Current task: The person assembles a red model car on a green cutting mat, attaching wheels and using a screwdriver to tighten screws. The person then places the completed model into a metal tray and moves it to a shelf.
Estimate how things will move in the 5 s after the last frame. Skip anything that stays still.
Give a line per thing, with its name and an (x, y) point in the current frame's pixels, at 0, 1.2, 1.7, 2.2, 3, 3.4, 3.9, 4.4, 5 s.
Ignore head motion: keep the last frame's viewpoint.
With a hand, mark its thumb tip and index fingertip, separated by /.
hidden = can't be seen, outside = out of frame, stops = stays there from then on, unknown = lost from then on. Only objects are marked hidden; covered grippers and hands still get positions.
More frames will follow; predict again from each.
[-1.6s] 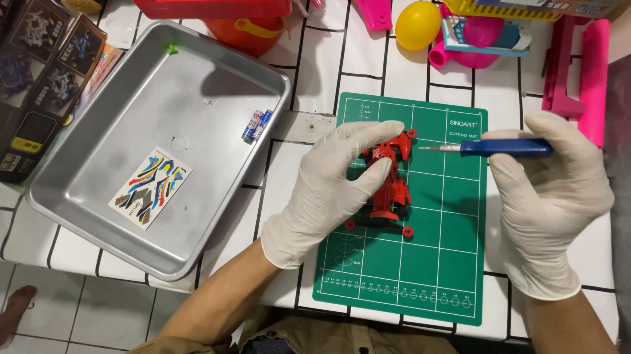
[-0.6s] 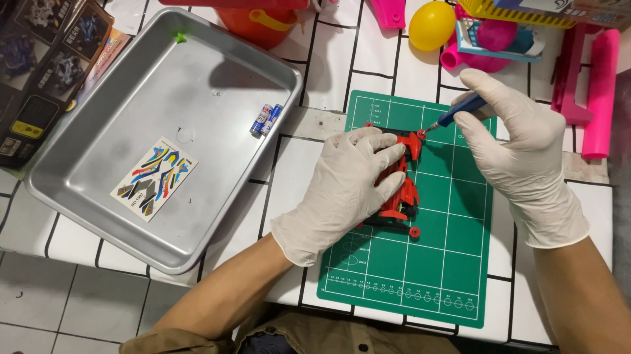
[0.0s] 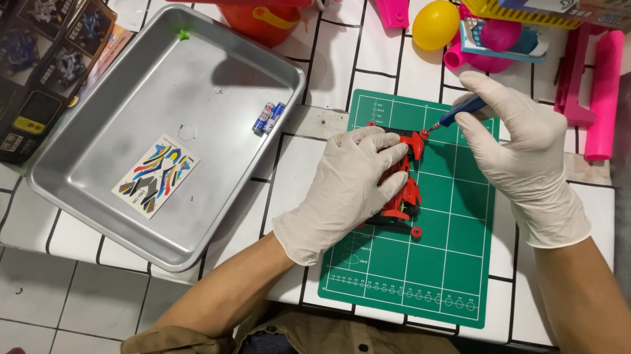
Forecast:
left hand: (405, 173)/(404, 144) (407, 173)/(404, 144) (406, 173)/(405, 144) (405, 172)/(405, 144) (406, 172)/(405, 144) (406, 172)/(405, 144) (405, 169)/(403, 141) (224, 81)/(219, 74) (201, 84)/(210, 85)
right hand: (459, 109)/(465, 78) (455, 107)/(453, 85) (456, 110)/(458, 70) (453, 110)/(459, 72) (446, 113)/(458, 72) (446, 119)/(459, 68) (447, 115)/(460, 72) (449, 117)/(460, 75) (451, 121)/(460, 80)

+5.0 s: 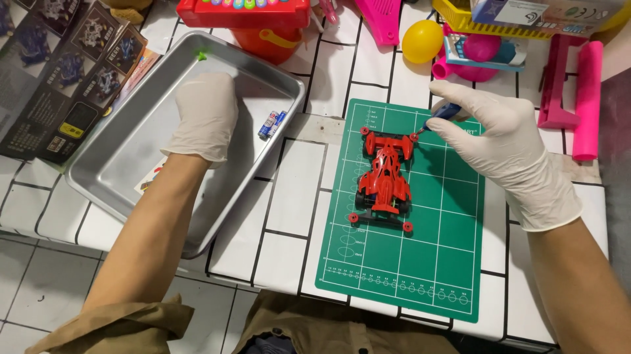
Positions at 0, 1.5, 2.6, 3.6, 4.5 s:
blue-handled screwdriver: (443, 115) (484, 138) (467, 149) (453, 156) (450, 157)
left hand: (214, 99)/(222, 99) (299, 101)/(307, 103) (389, 159)/(400, 133) (392, 162)/(398, 131) (392, 155)/(393, 131)
right hand: (431, 122)/(434, 84) (474, 139)/(492, 103) (462, 153)/(482, 134) (451, 164)/(466, 145) (448, 157)/(462, 142)

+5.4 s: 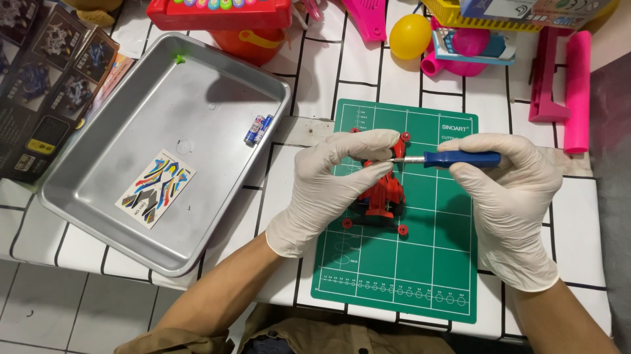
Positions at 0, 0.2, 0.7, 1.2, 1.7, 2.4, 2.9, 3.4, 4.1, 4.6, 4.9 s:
blue-handled screwdriver: (451, 158) (450, 158) (451, 157) (455, 156) (454, 157) (467, 153) (449, 221) (431, 224) (428, 225) (423, 227) (422, 227)
small metal screw: (390, 160) (390, 160) (390, 159) (393, 159) (392, 159) (400, 160) (411, 228) (403, 227) stops
left hand: (391, 162)/(389, 137) (392, 162)/(390, 137) (394, 165)/(389, 135) (392, 164)/(388, 135) (393, 165)/(389, 137) (384, 158)/(388, 127) (396, 188)/(410, 154) (394, 189)/(403, 163) stops
right hand: (450, 160)/(465, 145) (450, 159)/(463, 145) (450, 156)/(463, 143) (454, 155)/(470, 142) (454, 156)/(466, 145) (468, 153)/(492, 132) (448, 231)/(453, 193) (427, 232)/(430, 202) (425, 230)/(427, 204) stops

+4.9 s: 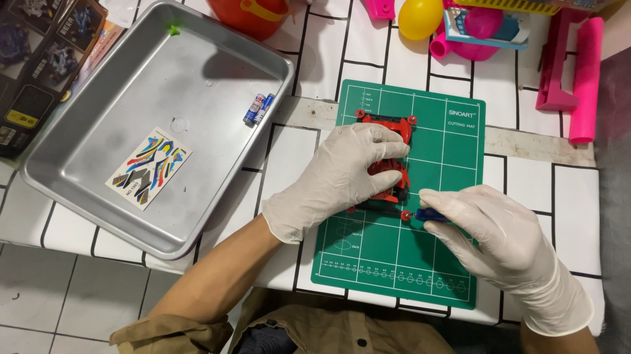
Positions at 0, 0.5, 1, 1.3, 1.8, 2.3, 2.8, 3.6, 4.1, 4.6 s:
blue-handled screwdriver: (429, 214) (425, 216) (431, 212) (434, 215) (434, 209) (437, 207) (440, 211) (445, 205) (483, 199) (486, 196)
left hand: (398, 175)/(407, 153) (399, 175)/(407, 151) (398, 176)/(406, 152) (399, 176)/(406, 153) (398, 176)/(406, 153) (398, 176)/(407, 151) (399, 177)/(406, 152) (398, 175)/(404, 153) (175, 175)/(197, 162) (183, 186)/(192, 192)
right hand: (427, 219)/(432, 195) (431, 218)/(425, 201) (435, 215)/(434, 195) (424, 228)/(440, 197) (438, 213)/(440, 190) (445, 212)/(444, 186) (442, 223)/(447, 191) (441, 211)/(451, 185) (483, 200)/(502, 172) (484, 194)/(501, 171)

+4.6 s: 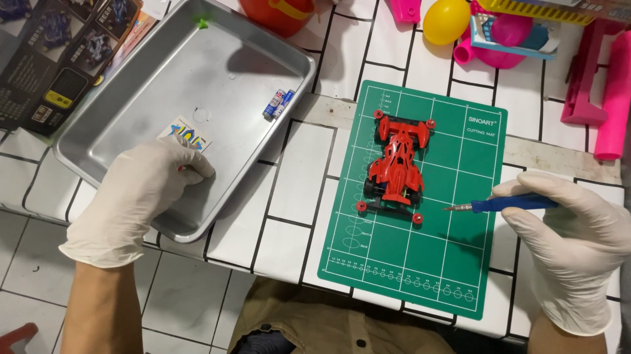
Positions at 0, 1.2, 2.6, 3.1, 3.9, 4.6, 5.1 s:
blue-handled screwdriver: (503, 204) (405, 193) (390, 201) (402, 199) (383, 198) (379, 201) (376, 204)
small metal screw: hidden (363, 183) (364, 181) (354, 181) (357, 204) hidden hidden
left hand: (200, 174)/(209, 180) (354, 180)/(362, 176) (355, 180)/(366, 178) (351, 182)/(360, 165) (359, 190)/(363, 205) (361, 211)/(370, 206) (362, 211)/(370, 206)
right hand: (501, 201)/(520, 179) (407, 200)/(421, 179) (395, 204)/(399, 195) (405, 201)/(416, 185) (384, 199)/(384, 171) (380, 200)/(377, 176) (384, 202)/(376, 182)

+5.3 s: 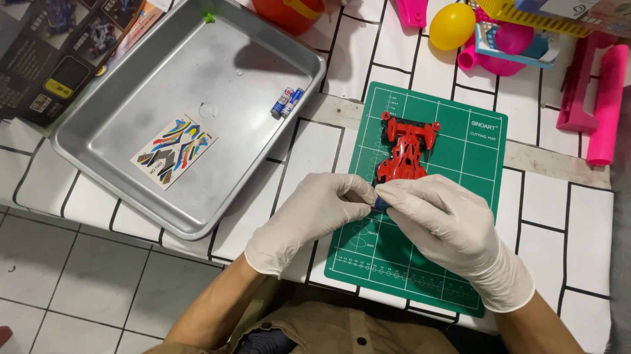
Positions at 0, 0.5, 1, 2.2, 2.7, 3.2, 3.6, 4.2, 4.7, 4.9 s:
blue-handled screwdriver: (383, 203) (387, 204) (386, 205) (384, 206) (386, 207) (387, 208) (390, 206) (458, 187) (470, 181) (472, 179)
left hand: (369, 212)/(377, 205) (368, 210)/(376, 206) (367, 211)/(376, 208) (366, 210)/(377, 207) (367, 210)/(377, 209) (365, 210)/(376, 208) (367, 210)/(377, 208) (347, 203)/(357, 192) (202, 101)/(198, 85) (196, 105)/(199, 98)
right hand: (391, 197)/(384, 188) (391, 208)/(389, 187) (380, 207)/(391, 191) (392, 208)/(388, 196) (395, 210)/(390, 196) (390, 218)/(392, 197) (392, 211)/(397, 195) (449, 188)/(475, 166) (467, 178)/(494, 156) (469, 179)/(496, 154)

